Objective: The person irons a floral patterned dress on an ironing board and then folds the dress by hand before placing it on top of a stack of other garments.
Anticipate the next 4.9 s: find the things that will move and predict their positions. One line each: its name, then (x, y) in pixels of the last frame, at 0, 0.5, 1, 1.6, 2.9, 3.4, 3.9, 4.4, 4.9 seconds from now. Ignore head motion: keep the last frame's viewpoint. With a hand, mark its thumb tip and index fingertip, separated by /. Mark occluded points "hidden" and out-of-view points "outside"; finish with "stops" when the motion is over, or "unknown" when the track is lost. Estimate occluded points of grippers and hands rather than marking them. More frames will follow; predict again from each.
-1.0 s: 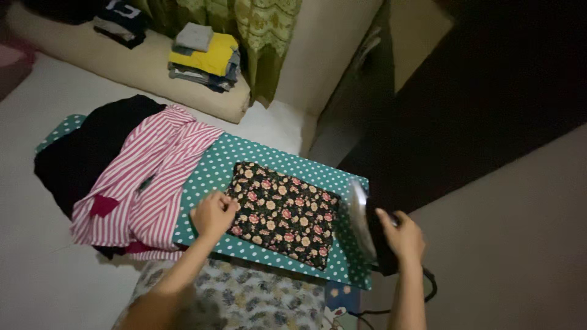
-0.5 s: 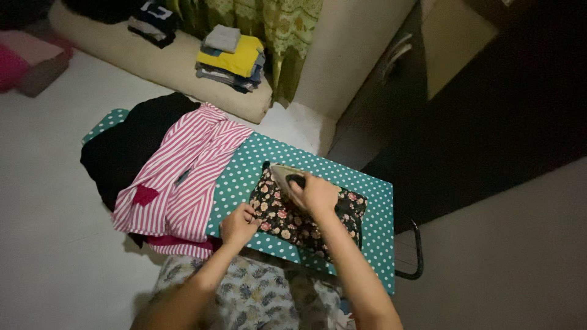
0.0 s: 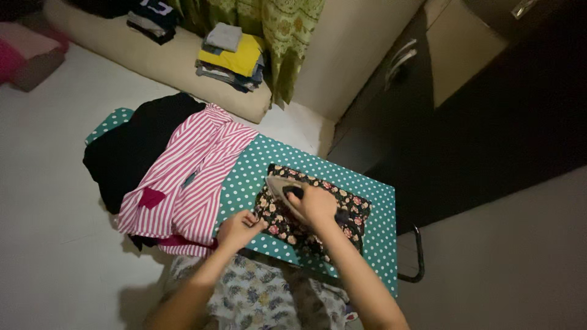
black clothes iron: (298, 203) (300, 220) (290, 229) (321, 235) (405, 239) (423, 236) stops
folded black floral dress: (311, 215) (311, 215) (311, 215) (311, 215) (311, 215) (304, 207) (310, 213) (328, 150) (336, 110)
left hand: (264, 225)/(253, 224) (251, 226)/(246, 217) (246, 204)/(239, 200) (261, 185)/(260, 182) (318, 199)/(314, 182) (264, 182)/(238, 176) (282, 197)/(275, 191) (293, 140)/(294, 128) (298, 107)/(299, 95)
right hand: (288, 196)/(302, 190) (299, 206)/(312, 201) (284, 225)/(300, 217) (313, 225)/(325, 221) (397, 228)/(410, 230) (331, 220)/(346, 222) (337, 221)/(333, 220) (358, 174)/(349, 174) (369, 150)/(364, 149)

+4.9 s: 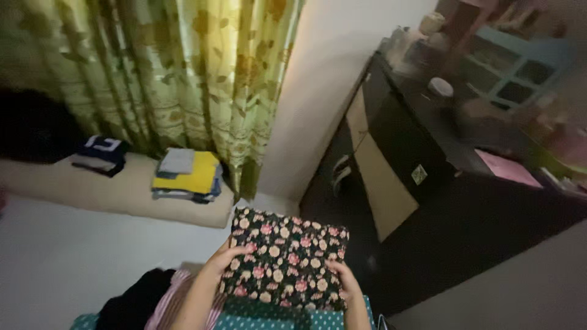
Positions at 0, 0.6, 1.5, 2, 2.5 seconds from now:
folded black floral dress: (285, 259) (264, 254) (259, 251) (228, 296) outside
left hand: (252, 246)/(253, 225) (225, 238)/(232, 214) (227, 236)/(236, 219) (206, 261)/(224, 238) outside/(265, 302)
right hand: (328, 261)/(323, 259) (321, 255)/(315, 252) (322, 258)/(320, 248) (304, 308)/(298, 297) outside

